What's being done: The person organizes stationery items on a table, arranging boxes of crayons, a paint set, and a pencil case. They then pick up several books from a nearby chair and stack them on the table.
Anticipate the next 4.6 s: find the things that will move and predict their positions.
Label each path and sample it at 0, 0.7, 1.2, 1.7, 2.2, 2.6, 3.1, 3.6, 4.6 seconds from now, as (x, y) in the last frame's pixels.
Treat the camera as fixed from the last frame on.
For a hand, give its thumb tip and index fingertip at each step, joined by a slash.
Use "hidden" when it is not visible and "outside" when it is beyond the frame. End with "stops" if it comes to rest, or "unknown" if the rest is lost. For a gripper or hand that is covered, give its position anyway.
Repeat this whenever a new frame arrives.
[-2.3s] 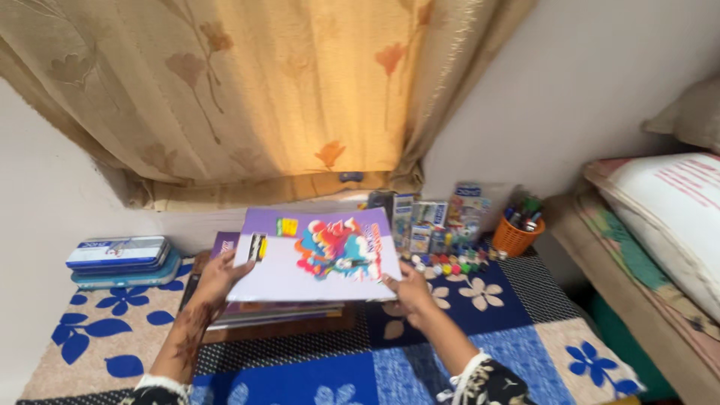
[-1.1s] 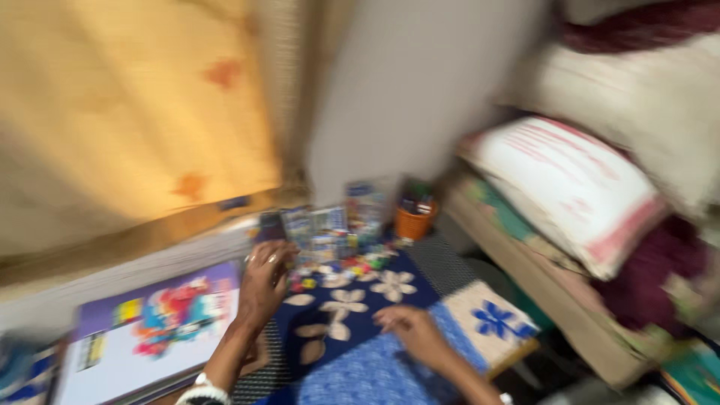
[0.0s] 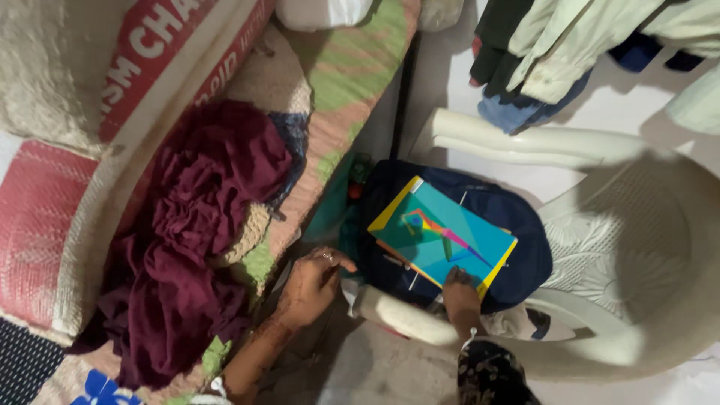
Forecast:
teal and yellow yoga notebook: (442, 236) (389, 135) outside outside outside outside outside stops
orange notebook with yellow cartoon car: hidden (451, 228) (451, 228) (451, 228) (451, 228) (451, 228) (451, 228) (451, 228) (436, 233)
left hand: (333, 270)/(352, 263) (263, 182)/(337, 176) unknown
right hand: (452, 283)/(457, 269) (432, 291)/(431, 266) outside outside outside outside outside (405, 266)/(401, 251) (443, 273)/(450, 259)

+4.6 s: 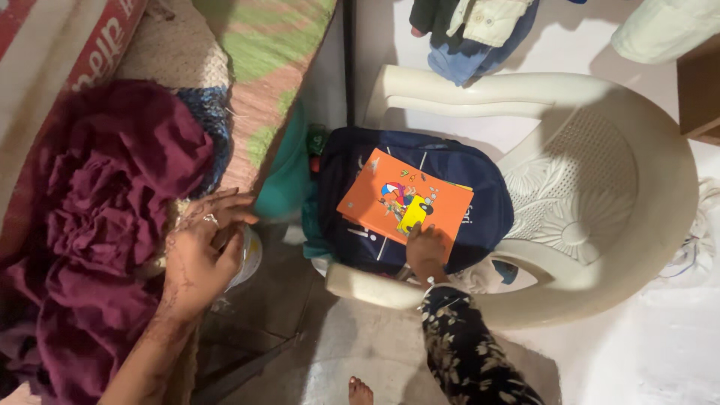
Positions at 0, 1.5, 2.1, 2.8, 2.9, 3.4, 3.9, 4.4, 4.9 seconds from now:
orange notebook with yellow cartoon car: (405, 204) outside outside outside stops
orange and green notebook: hidden hidden hidden (399, 216) (399, 216) (399, 216) (416, 213) outside hidden
left hand: (235, 231)/(249, 218) outside outside outside outside (294, 300)/(308, 281) (330, 271)/(337, 253) (213, 401)/(172, 280) outside
right hand: (415, 243)/(421, 228) outside outside outside outside (419, 249)/(424, 225) (442, 251)/(440, 236) (319, 374)/(295, 363) outside

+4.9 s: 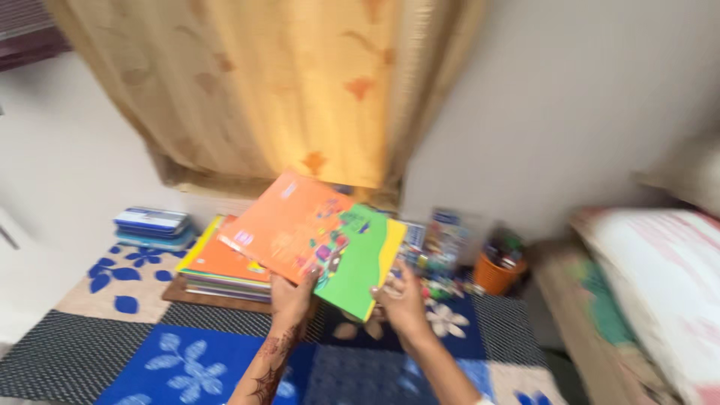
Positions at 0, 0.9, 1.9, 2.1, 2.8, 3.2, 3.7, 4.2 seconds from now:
orange and green notebook: (315, 242) (275, 231) stops
left hand: (319, 269)/(302, 253) outside outside outside outside outside (220, 362)/(213, 309) (214, 401)/(211, 349)
right hand: (374, 289)/(391, 257) (295, 404)/(289, 390) outside outside outside outside (380, 392)/(413, 341) outside/(430, 386)

